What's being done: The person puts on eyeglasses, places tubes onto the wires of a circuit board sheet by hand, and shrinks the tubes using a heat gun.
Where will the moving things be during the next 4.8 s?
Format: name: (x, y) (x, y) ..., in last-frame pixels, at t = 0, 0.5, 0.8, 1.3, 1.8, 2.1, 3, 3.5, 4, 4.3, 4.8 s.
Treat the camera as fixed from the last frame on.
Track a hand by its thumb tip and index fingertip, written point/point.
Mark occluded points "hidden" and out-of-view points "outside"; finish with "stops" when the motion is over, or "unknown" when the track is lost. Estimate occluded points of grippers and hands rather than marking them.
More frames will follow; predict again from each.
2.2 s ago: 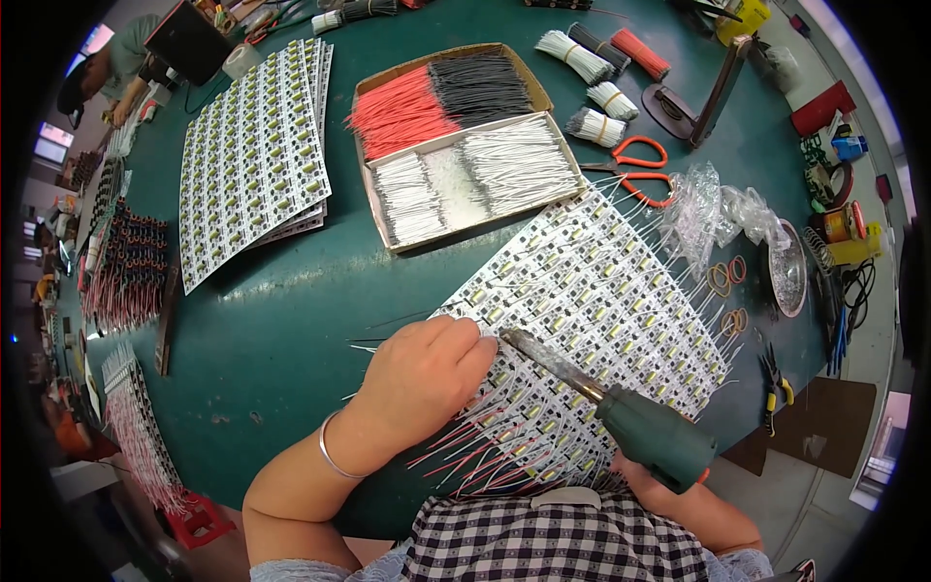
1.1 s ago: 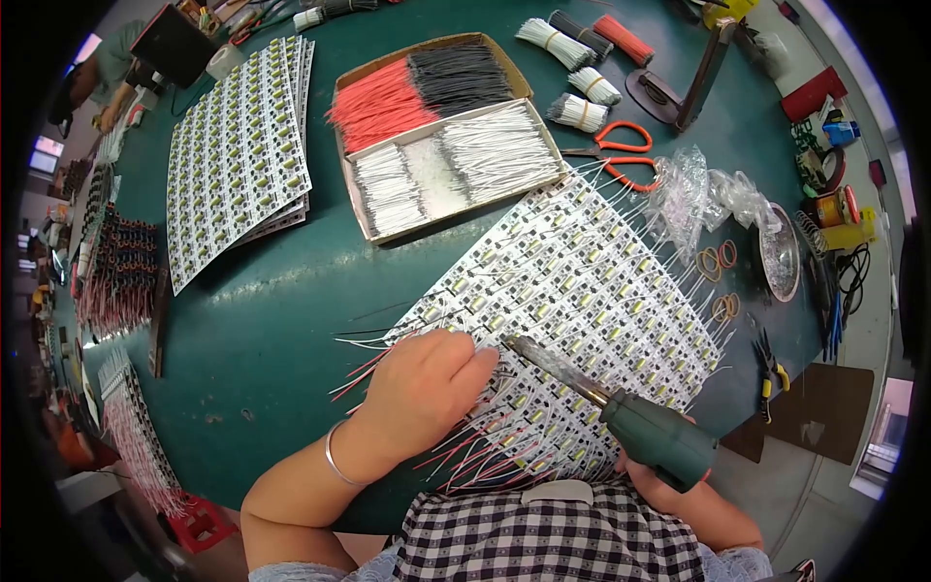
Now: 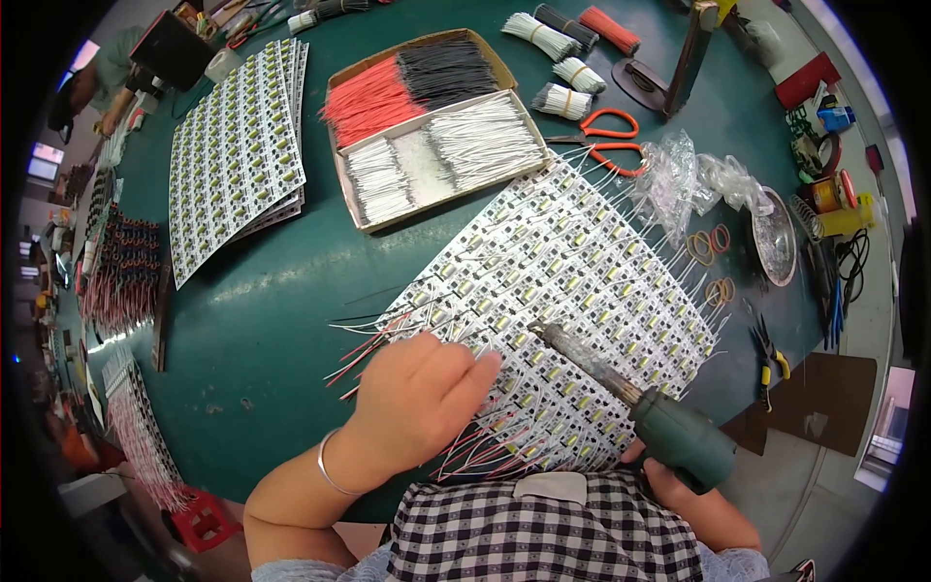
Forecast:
dark green soldering gun: (669, 429) (640, 432) (631, 435) (661, 436) (631, 432) (645, 434) (680, 438) (655, 448) (641, 448) (681, 444) (681, 452)
left hand: (470, 381)/(487, 362) (471, 374)/(491, 357) (470, 373)/(489, 358) (470, 370)/(489, 357) (473, 371)/(487, 356) (475, 370)/(489, 356) (472, 398)/(486, 378) (495, 392)/(508, 375) (484, 389)/(508, 374) (484, 387)/(506, 373) (498, 418)/(515, 404)
right hand: (638, 453)/(627, 428) (619, 466)/(609, 438) (617, 459)/(610, 432) (624, 473)/(624, 423) (614, 467)/(608, 440) (621, 462)/(611, 438) (646, 463)/(638, 440) (635, 465)/(627, 449) (622, 476)/(620, 449) (638, 471)/(635, 447) (652, 478)/(647, 438)

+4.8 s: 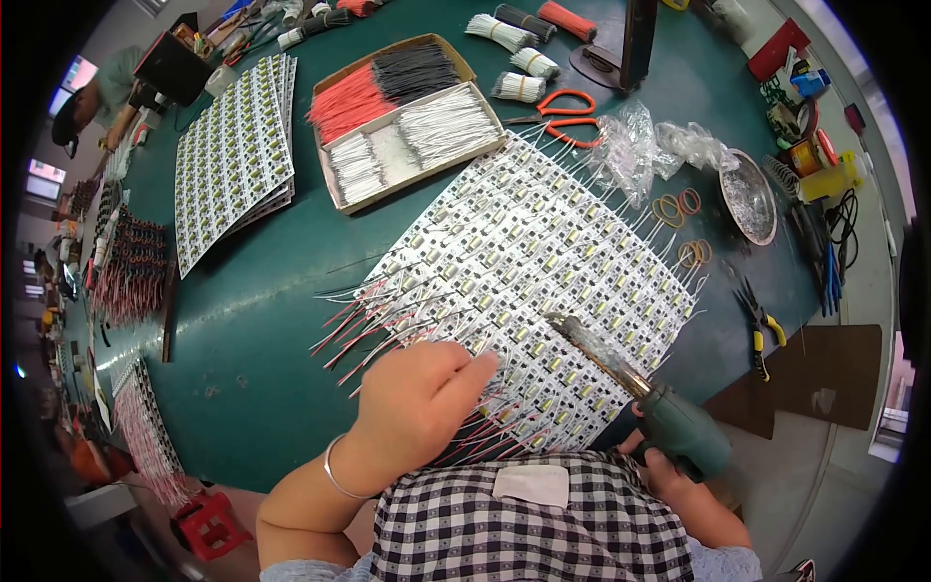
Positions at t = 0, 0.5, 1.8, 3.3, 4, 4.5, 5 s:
dark green soldering gun: (669, 420) (641, 429) (648, 447) (677, 444) (648, 452) (641, 455) (652, 456)
left hand: (468, 379)/(482, 362) (476, 368)/(494, 350) (502, 384)/(512, 369) (504, 388)/(519, 371) (513, 390)/(523, 378) (507, 394)/(526, 379) (516, 391)/(523, 381)
right hand: (640, 449)/(633, 408) (616, 452)/(605, 424) (627, 461)/(619, 438) (649, 462)/(645, 431) (625, 472)/(616, 451) (612, 463)/(613, 447) (631, 455)/(629, 443)

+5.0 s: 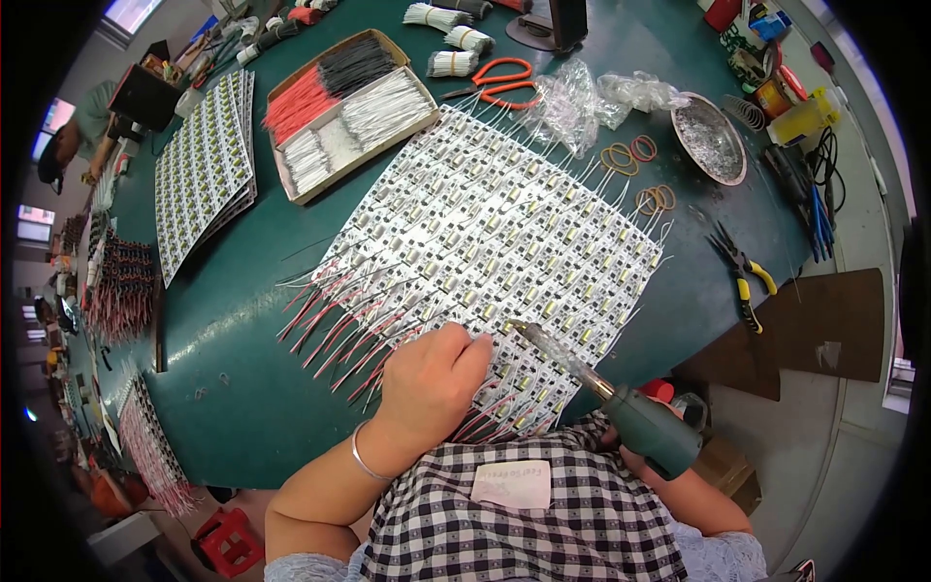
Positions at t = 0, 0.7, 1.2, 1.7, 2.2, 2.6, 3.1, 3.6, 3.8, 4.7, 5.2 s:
dark green soldering gun: (640, 422) (656, 427) (640, 431) (651, 435) (660, 431) (662, 441) (646, 439) (641, 442) (658, 442) (666, 450) (653, 448)
left hand: (476, 359)/(481, 347) (484, 387)/(502, 367) (485, 378)/(502, 360) (485, 375)/(503, 359) (456, 400)/(463, 383) (495, 399)/(514, 384) (490, 398)/(509, 384) (491, 395)/(510, 383) (491, 395)/(509, 384) (508, 406)/(526, 397) (514, 403)/(529, 394)
right hand: (617, 423)/(613, 411) (624, 449)/(618, 429) (610, 447)/(609, 425) (617, 446)/(612, 422) (622, 436)/(622, 420) (628, 452)/(627, 431) (628, 452)/(619, 438) (618, 453)/(614, 431) (624, 451)/(625, 429) (635, 461)/(633, 449) (629, 465)/(626, 446)

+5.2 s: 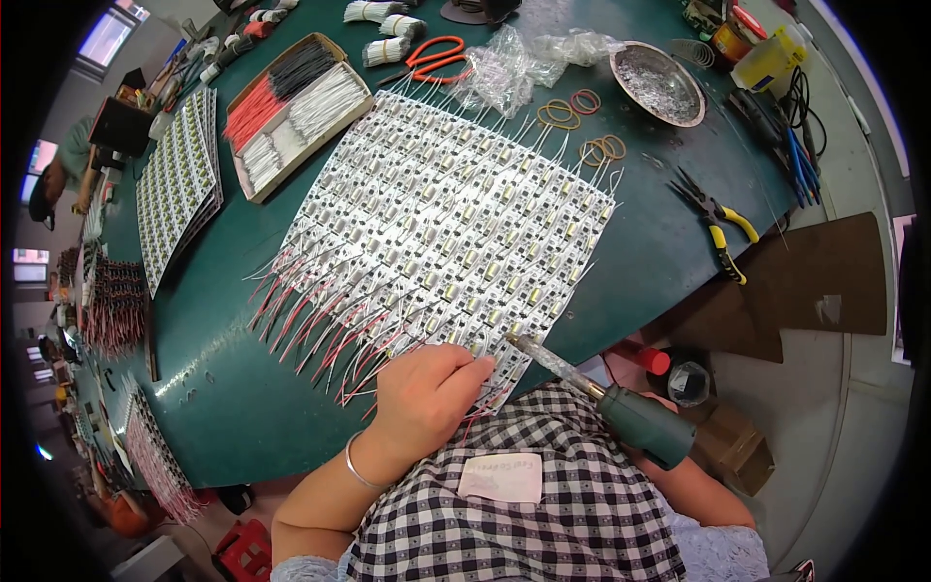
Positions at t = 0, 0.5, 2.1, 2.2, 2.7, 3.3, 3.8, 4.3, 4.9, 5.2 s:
dark green soldering gun: (634, 418) (655, 417) (644, 431) (645, 432) (651, 430) (644, 430) (671, 412) (679, 399) (648, 437) (643, 436)
right hand: (610, 438)/(604, 416) (620, 436)/(615, 414) (622, 447)/(615, 430) (622, 448)/(615, 431) (621, 445)/(616, 428) (623, 445)/(616, 430) (636, 430)/(626, 414) (648, 427)/(637, 396) (620, 451)/(618, 436) (618, 449)/(614, 432)

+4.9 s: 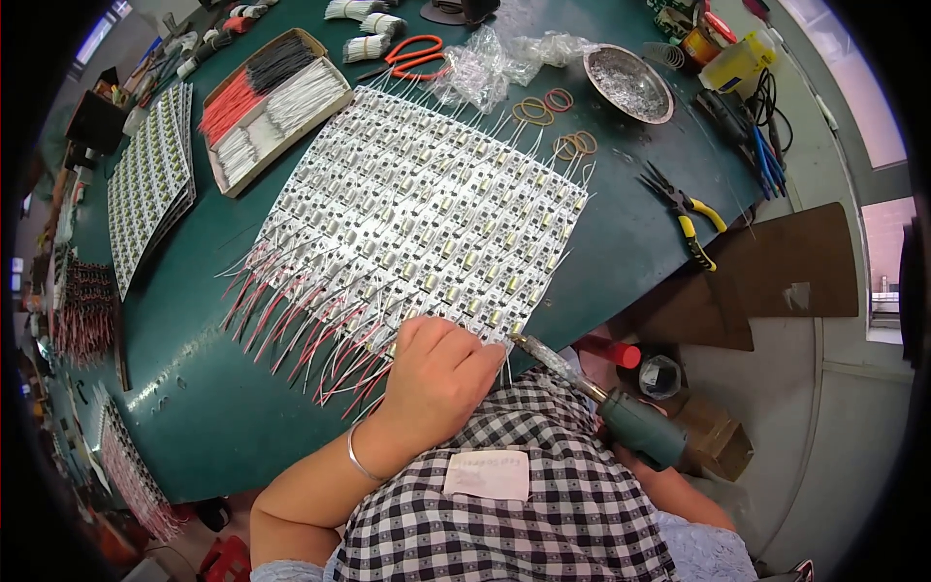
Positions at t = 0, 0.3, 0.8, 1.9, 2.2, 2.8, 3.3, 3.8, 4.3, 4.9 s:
dark green soldering gun: (631, 420) (626, 419) (648, 417) (718, 155) (752, 186) (743, 189) (768, 233) (726, 172) (567, 162) (462, 217)
small bunch of thin wires: hidden hidden hidden hidden hidden hidden hidden (225, 227) (248, 224) (280, 224)
left hand: (489, 364)/(500, 353) (487, 361)/(497, 351) (491, 358)/(498, 350) (506, 365)/(504, 352) (330, 116)/(325, 114) (318, 82)/(317, 83) (295, 61)/(295, 61) (226, 221)/(237, 213) (246, 231)/(247, 218) (267, 243)/(276, 230)
right hand: (605, 437)/(601, 422) (602, 435)/(598, 418) (610, 437)/(605, 415) (721, 154)/(711, 149) (745, 190)/(742, 177) (733, 204)/(731, 187) (756, 246)/(756, 223) (715, 194)/(711, 162) (579, 185)/(570, 166) (441, 276)/(443, 227)

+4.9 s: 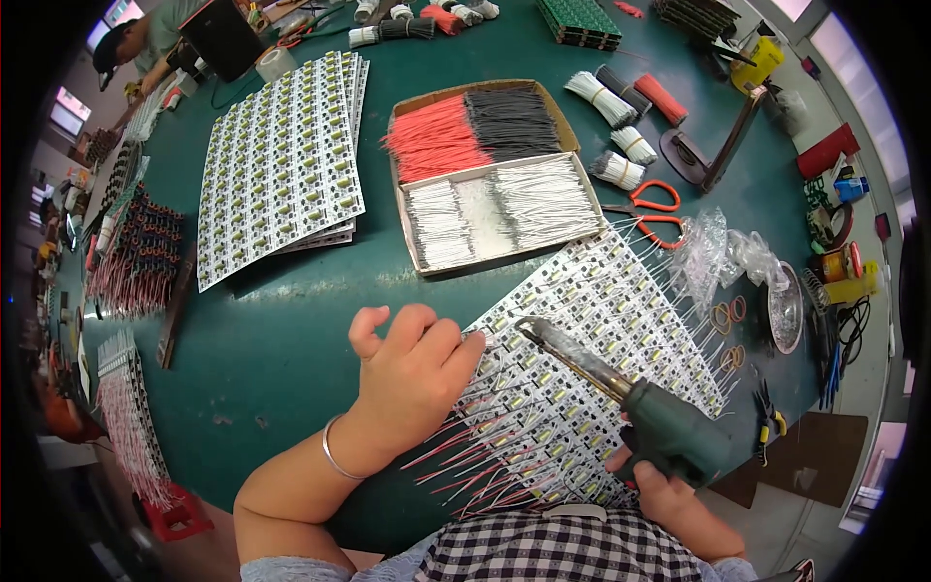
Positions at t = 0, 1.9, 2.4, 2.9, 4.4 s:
dark green soldering gun: (662, 420) hidden (709, 432) (636, 433) (776, 494)
small bunch of thin wires: (480, 339) (480, 340) (490, 361) (495, 359) hidden
left hand: (455, 352)/(473, 343) (457, 352)/(469, 344) (464, 368)/(480, 359) (471, 365)/(485, 360) (431, 345)/(440, 342)

